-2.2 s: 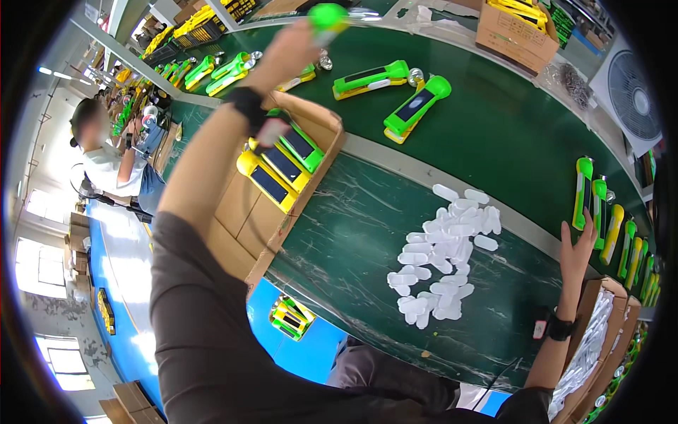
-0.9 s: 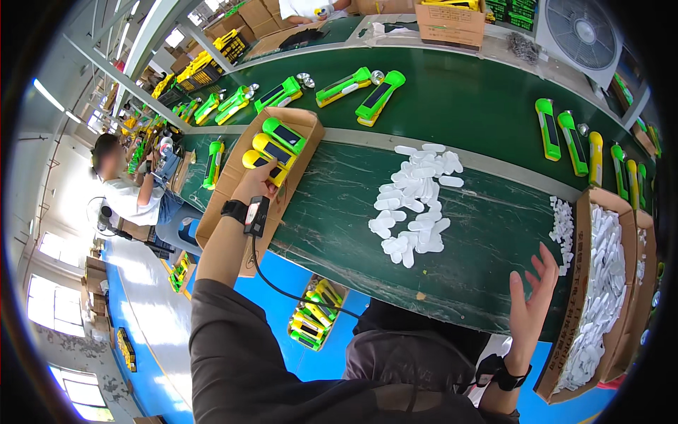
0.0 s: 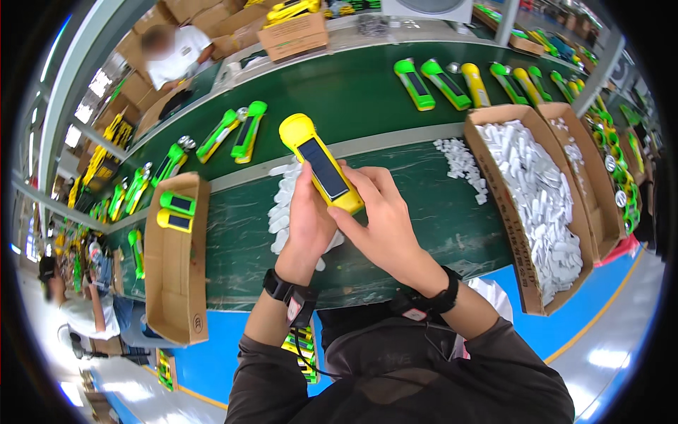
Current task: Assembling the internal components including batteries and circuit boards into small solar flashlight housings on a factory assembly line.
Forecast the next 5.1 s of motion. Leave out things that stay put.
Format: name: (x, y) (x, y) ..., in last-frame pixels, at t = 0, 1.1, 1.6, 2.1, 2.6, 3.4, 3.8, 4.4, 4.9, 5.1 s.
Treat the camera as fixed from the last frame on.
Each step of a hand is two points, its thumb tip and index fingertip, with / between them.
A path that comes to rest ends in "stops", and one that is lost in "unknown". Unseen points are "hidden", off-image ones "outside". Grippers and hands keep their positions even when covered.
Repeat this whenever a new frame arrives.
yellow solar flashlight with green back: (321, 164) (320, 165) (314, 170) (316, 168) (267, 166) (313, 167) stops
white oval plastic cover: hidden hidden hidden hidden (327, 245) (340, 178) (308, 171) stops
left hand: (302, 162)/(330, 153) (304, 161)/(329, 155) (306, 159)/(327, 160) (342, 163)/(340, 160) (282, 151)/(288, 149) (340, 166)/(335, 162) (344, 170)/(331, 157) (326, 166)/(332, 158) (325, 165)/(334, 161) (302, 162)/(331, 162)
right hand: (339, 215)/(349, 170) (359, 190)/(357, 176) (348, 202)/(351, 184) (353, 195)/(349, 179) (340, 248)/(330, 241) (345, 176)/(346, 171) (316, 173)/(320, 167) (320, 175)/(326, 175) (341, 179)/(344, 156) (337, 194)/(343, 170)

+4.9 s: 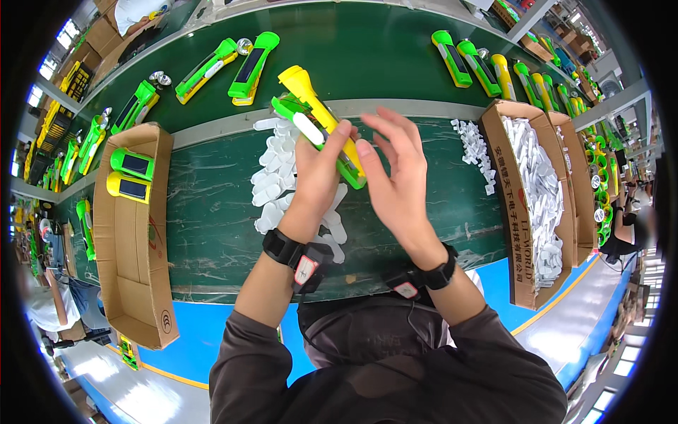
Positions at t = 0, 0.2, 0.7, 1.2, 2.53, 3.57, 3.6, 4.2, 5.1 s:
yellow solar flashlight with green back: (321, 125) (325, 125) (324, 128) (322, 128) (325, 142) (357, 145) (357, 145) (358, 140) (356, 131)
white oval plastic cover: (308, 128) (312, 129) (308, 136) (308, 138) (301, 129) (347, 125) (350, 124) hidden hidden
small white switch button: hidden hidden hidden hidden hidden (465, 157) (464, 158) (410, 125) hidden
left hand: (334, 123)/(341, 119) (306, 116)/(339, 120) (295, 119)/(332, 113) (296, 116)/(336, 113) (314, 117)/(331, 122) (358, 146)/(363, 129) (363, 147)/(366, 130) (380, 168)/(348, 116) (376, 165)/(342, 108)
right hand: (361, 145)/(370, 117) (351, 162)/(358, 132) (350, 171)/(360, 145) (346, 172)/(361, 145) (342, 184)/(356, 159) (464, 162)/(466, 152) (465, 162)/(467, 152) (412, 124)/(407, 120) (356, 114)/(374, 95)

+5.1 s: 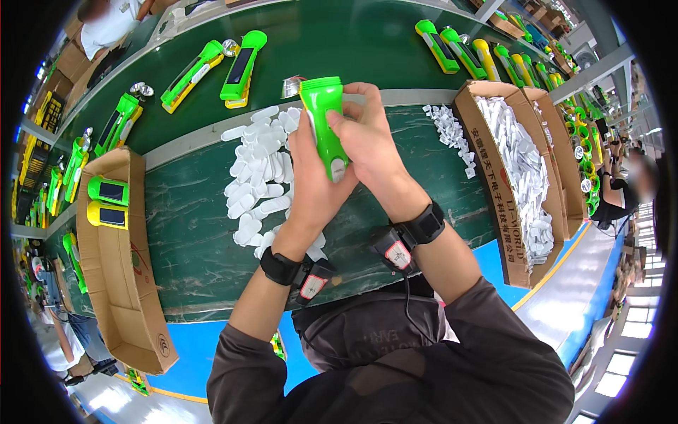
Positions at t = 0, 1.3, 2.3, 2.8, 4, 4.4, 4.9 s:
yellow solar flashlight with green back: (327, 129) (397, 52) stops
green solar flashlight with yellow back: (243, 69) (287, 54) (313, 117) (306, 117) (302, 121) (303, 137) (303, 139)
white oval plastic cover: hidden hidden hidden hidden (240, 153) (304, 121) (304, 126)
left hand: (351, 162)/(309, 108) (283, 103)/(259, 93) (289, 122)/(311, 109) (294, 123)/(305, 107) (331, 140)/(324, 128) (324, 133)/(313, 111) (329, 141)/(308, 120)
right hand: (325, 113)/(342, 90) (313, 80)/(334, 68) (344, 141)/(345, 112) (346, 137)/(343, 118) (248, 156)/(242, 146) (309, 120)/(305, 101) (322, 121)/(325, 115)

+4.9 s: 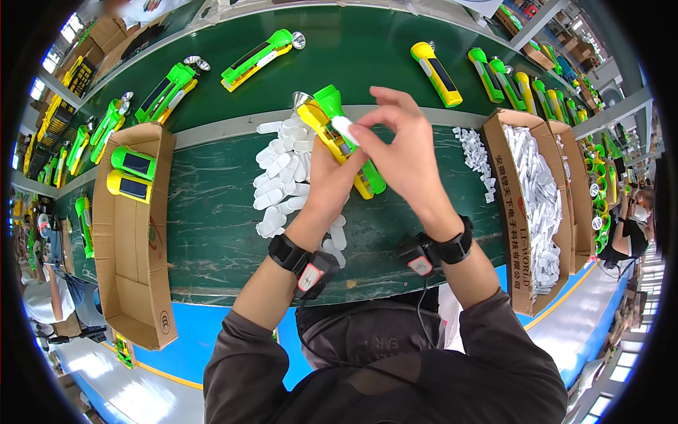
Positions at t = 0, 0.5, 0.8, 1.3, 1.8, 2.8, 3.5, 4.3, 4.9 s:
green solar flashlight with yellow back: (342, 142) (327, 131) (331, 140) (344, 141) (357, 160) (398, 188) (382, 186) (364, 172) (355, 161)
white oval plastic cover: (345, 130) (323, 137) (318, 140) (315, 134) hidden hidden (401, 166) (369, 159) (343, 154)
small white switch button: hidden hidden hidden hidden hidden hidden hidden (423, 148) (383, 143)
left hand: (365, 148)/(347, 125) (345, 137)/(344, 119) (350, 140)/(343, 126) (327, 129)/(345, 119) (298, 121)/(334, 122) (337, 148)/(362, 140) (394, 177)/(400, 151) (390, 159)/(385, 145) (375, 169)/(367, 138)
right hand: (363, 129)/(366, 123) (331, 143)/(337, 140) (366, 148)/(366, 123) (357, 186)/(366, 156) (357, 227)/(359, 183) (362, 142)/(364, 136) (463, 128)/(463, 125) (428, 147)/(426, 141) (387, 144)/(385, 139)

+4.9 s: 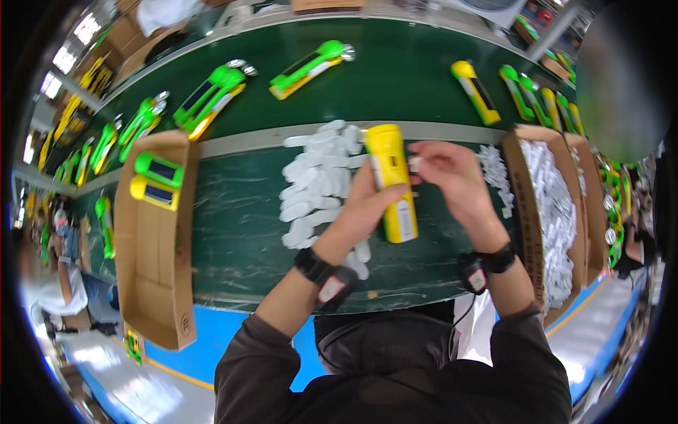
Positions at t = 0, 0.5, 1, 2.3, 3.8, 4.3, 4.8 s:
green solar flashlight with yellow back: (391, 182) (402, 179) (401, 186) (445, 80) (461, 79) stops
green solar flashlight with yellow back: (307, 69) (307, 69) (307, 69) (338, 67) (387, 132) (389, 137) (387, 130)
white oval plastic cover: (376, 171) (387, 175) (384, 182) hidden hidden hidden hidden
small white switch button: (415, 163) (409, 166) (403, 173) hidden hidden hidden hidden
left hand: (407, 188)/(400, 156) (415, 193)/(406, 146) (413, 198)/(402, 152) (331, 90)/(307, 64) (361, 134)/(381, 127) (381, 147)/(388, 134) (380, 143)/(387, 127)
right hand: (419, 164)/(418, 159) (409, 166)/(411, 164) (403, 173)/(406, 142) (455, 107)/(464, 92) (388, 182)/(407, 146) (408, 184)/(422, 147) (415, 167)/(414, 146)

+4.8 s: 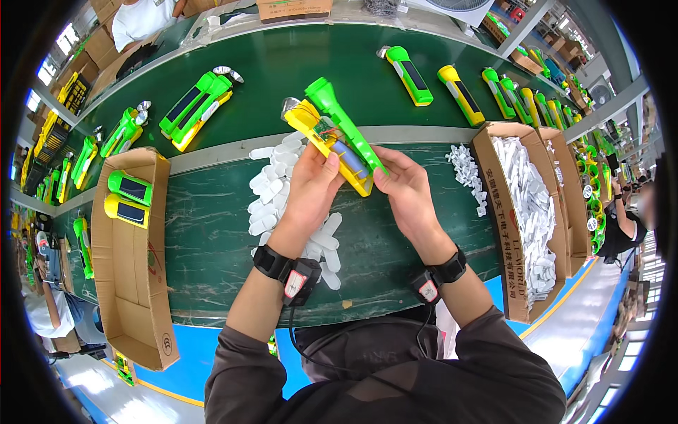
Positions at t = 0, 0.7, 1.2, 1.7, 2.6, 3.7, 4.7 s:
green solar flashlight with yellow back: (336, 137) (315, 148) (311, 150) (321, 147) (317, 153) (317, 143) (315, 168)
white oval plastic cover: hidden (330, 224) (332, 229) (337, 149) (308, 150) (291, 134) hidden
left hand: (332, 150)/(340, 134) (338, 154)/(332, 141) (326, 148)/(322, 137) (345, 160)/(328, 142) (342, 159)/(332, 141) (289, 139)/(325, 138) (286, 146)/(316, 141)
right hand: (371, 171)/(369, 149) (356, 186)/(361, 160) (344, 239)/(337, 221) (345, 158)/(348, 150) (345, 165)/(351, 140) (331, 192)/(346, 164) (336, 212)/(339, 183)

